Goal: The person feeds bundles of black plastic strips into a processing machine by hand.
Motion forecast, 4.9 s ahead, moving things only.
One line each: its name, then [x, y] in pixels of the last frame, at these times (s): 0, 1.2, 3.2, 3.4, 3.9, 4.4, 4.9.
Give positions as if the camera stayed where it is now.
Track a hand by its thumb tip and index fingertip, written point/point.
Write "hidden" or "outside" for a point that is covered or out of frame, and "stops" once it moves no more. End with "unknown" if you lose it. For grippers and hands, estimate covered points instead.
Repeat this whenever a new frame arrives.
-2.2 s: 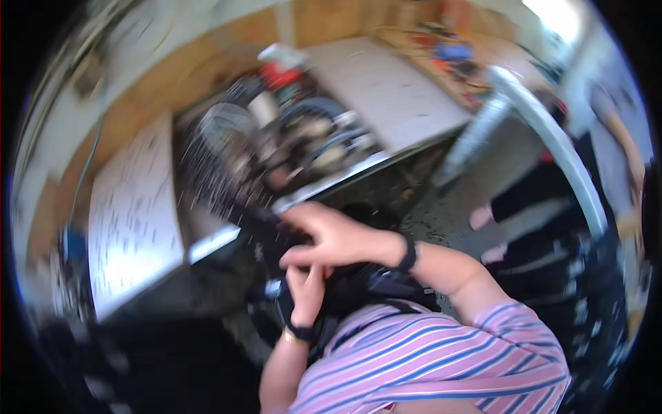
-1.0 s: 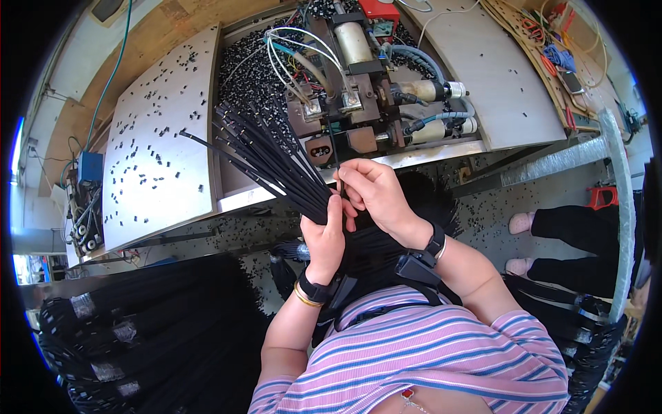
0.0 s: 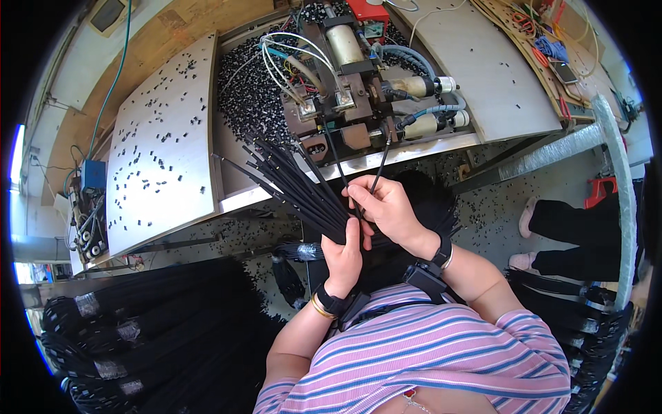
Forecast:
bundle of black plastic strips: [313, 201] [307, 204] [309, 201] [299, 200] [291, 196] [289, 196] [321, 133]
left hand: [353, 219]/[358, 215] [351, 224]/[355, 221] [351, 220]/[356, 217] [343, 213]/[345, 208] [336, 210]/[338, 204] [323, 214]/[333, 207] [357, 173]/[368, 182]
right hand: [355, 188]/[347, 195] [342, 202]/[340, 205] [345, 200]/[341, 202] [339, 186]/[334, 191] [329, 180]/[326, 188] [351, 196]/[345, 206] unknown

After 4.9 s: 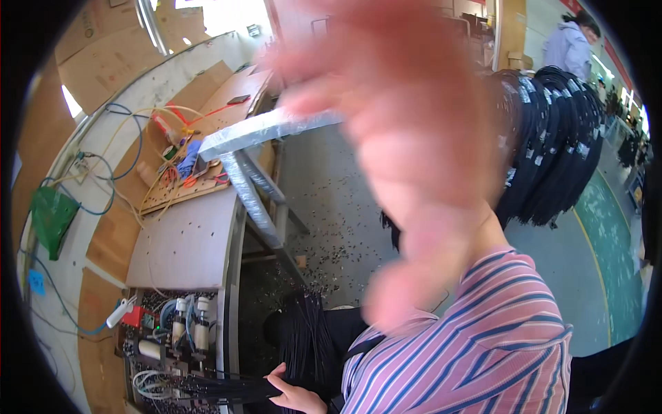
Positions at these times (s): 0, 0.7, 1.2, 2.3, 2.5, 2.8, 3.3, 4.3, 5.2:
bundle of black plastic strips: [236, 389] [224, 359] [232, 366] [247, 382] [246, 375] [265, 372] [274, 374] [268, 375] [267, 376]
left hand: [273, 376]/[284, 368] [250, 347]/[260, 346] [251, 351]/[259, 348] [266, 359]/[267, 355] [268, 352]/[269, 348] [286, 349]/[283, 344] [295, 351]/[291, 347] [291, 353]/[290, 351] [289, 359]/[289, 354]
right hand: [314, 260]/[311, 102] [281, 226]/[240, 163] [239, 341]/[235, 343] [246, 349]/[250, 356] [250, 352]/[254, 356] [264, 346]/[267, 348] [272, 348]/[277, 352] [266, 351]/[270, 353] [265, 359]/[270, 362]

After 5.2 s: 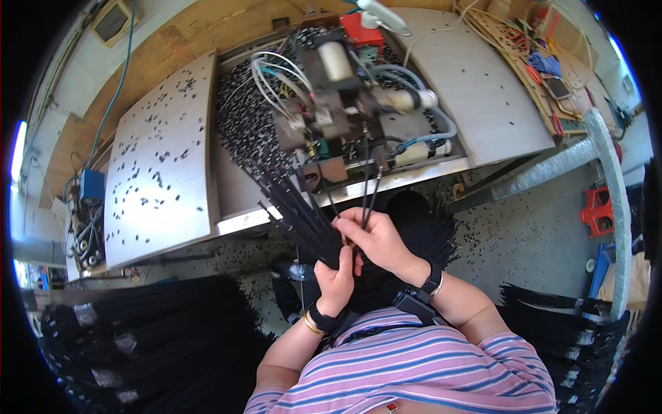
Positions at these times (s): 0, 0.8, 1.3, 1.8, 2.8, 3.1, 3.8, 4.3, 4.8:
bundle of black plastic strips: [312, 228] [303, 227] [299, 220] [287, 224] [369, 165] [370, 160] [330, 186] [345, 201] [331, 218]
left hand: [345, 248]/[351, 245] [342, 244]/[347, 243] [336, 238]/[340, 237] [320, 239]/[328, 238] [375, 209]/[372, 218] [372, 203]/[371, 206] [366, 230]/[370, 224] [371, 227]/[376, 228] [361, 239]/[365, 234]
right hand: [339, 225]/[336, 230] [342, 220]/[338, 224] [335, 213]/[331, 218] [351, 240]/[350, 239] [356, 154]/[360, 178] [353, 153]/[360, 178] [318, 206]/[336, 218] [366, 217]/[364, 205] [370, 212]/[367, 212]

